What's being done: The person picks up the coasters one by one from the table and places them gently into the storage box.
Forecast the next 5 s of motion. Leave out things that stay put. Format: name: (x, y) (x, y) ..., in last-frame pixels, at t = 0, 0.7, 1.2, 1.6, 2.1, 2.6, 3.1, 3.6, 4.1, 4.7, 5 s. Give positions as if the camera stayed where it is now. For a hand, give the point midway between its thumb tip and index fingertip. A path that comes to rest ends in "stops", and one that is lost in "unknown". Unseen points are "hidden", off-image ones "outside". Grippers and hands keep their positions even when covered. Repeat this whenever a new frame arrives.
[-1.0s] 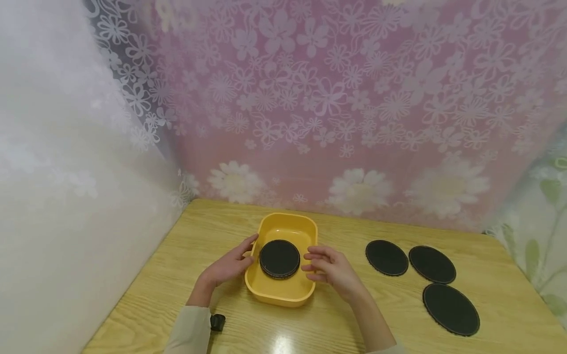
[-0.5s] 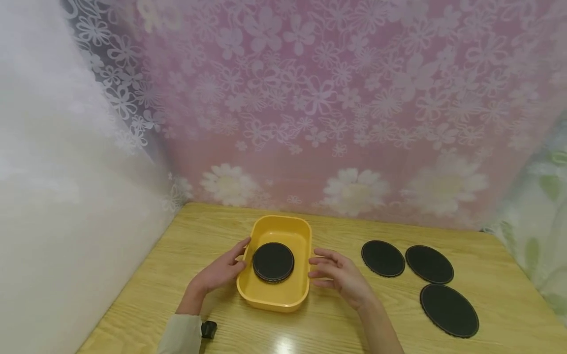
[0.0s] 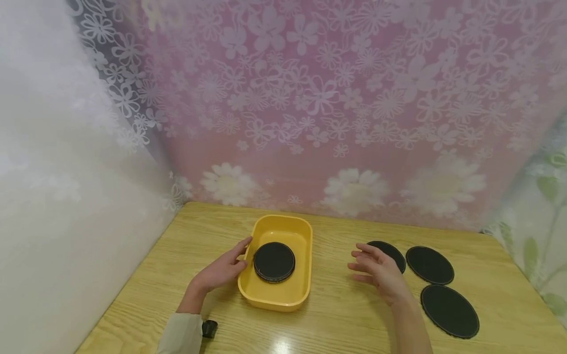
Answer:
round black coaster: (387, 257) (383, 259) (377, 261) (376, 262) (378, 267) (380, 263) (380, 263) (375, 254) (371, 245) (356, 242) (343, 242)
right hand: (362, 249) (398, 257) (393, 258) (390, 259) (391, 263) (393, 261) (398, 260) (397, 255) (392, 248) (378, 244) (367, 241)

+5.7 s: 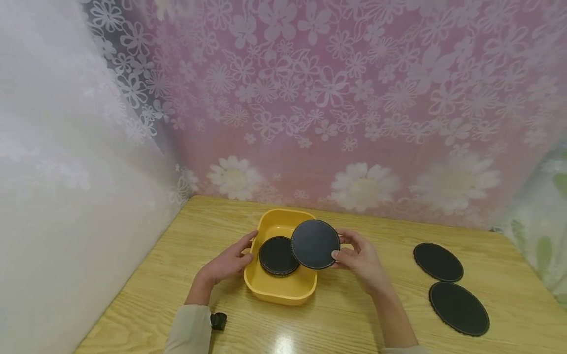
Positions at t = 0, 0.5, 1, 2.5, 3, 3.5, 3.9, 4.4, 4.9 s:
round black coaster: (315, 244) (293, 245) (282, 248) (279, 253) stops
right hand: (339, 241) (314, 237) (300, 238) (302, 245) (301, 244) (294, 247) (287, 255) (288, 253) (295, 239)

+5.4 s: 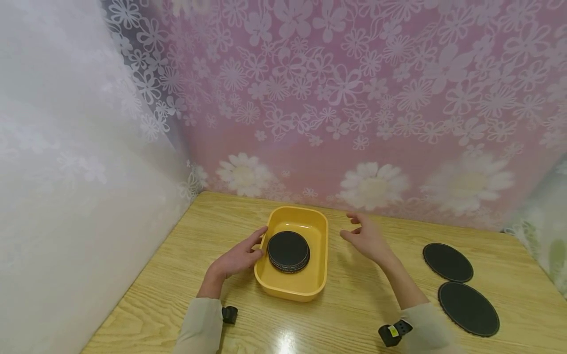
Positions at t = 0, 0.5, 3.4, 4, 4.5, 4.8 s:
round black coaster: (469, 309) (469, 309) (449, 291) (413, 267) (376, 249) (355, 240)
right hand: (349, 223) (415, 239) (476, 287) (437, 268) (398, 251) (377, 241)

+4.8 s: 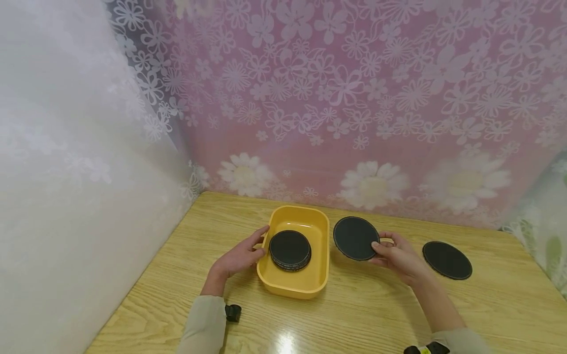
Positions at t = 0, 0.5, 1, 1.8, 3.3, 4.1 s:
round black coaster: (356, 238) (322, 234) (301, 237) (291, 244) stops
right hand: (377, 239) (345, 232) (322, 231) (313, 235) (311, 233) (382, 225)

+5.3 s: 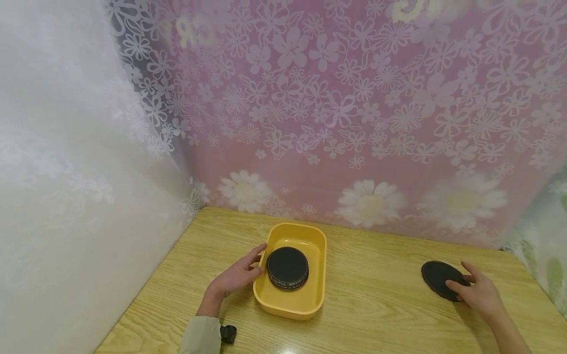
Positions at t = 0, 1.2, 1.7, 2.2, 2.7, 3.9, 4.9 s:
round black coaster: (446, 281) (445, 281) (445, 282) (450, 282) (457, 288) (437, 283) (408, 278)
right hand: (459, 268) (455, 274) (456, 276) (462, 274) (474, 288) (460, 286) (428, 279)

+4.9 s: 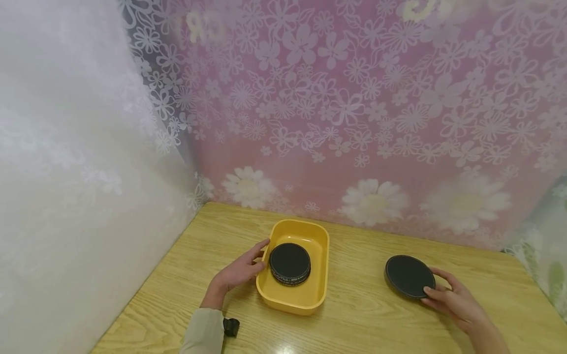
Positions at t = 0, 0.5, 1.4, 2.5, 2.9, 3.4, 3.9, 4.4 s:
round black coaster: (410, 276) (391, 271) (357, 255) (301, 249) (291, 255) (290, 257) stops
right hand: (430, 279) (410, 271) (378, 254) (318, 242) (309, 246) (309, 251) (310, 255) (311, 255)

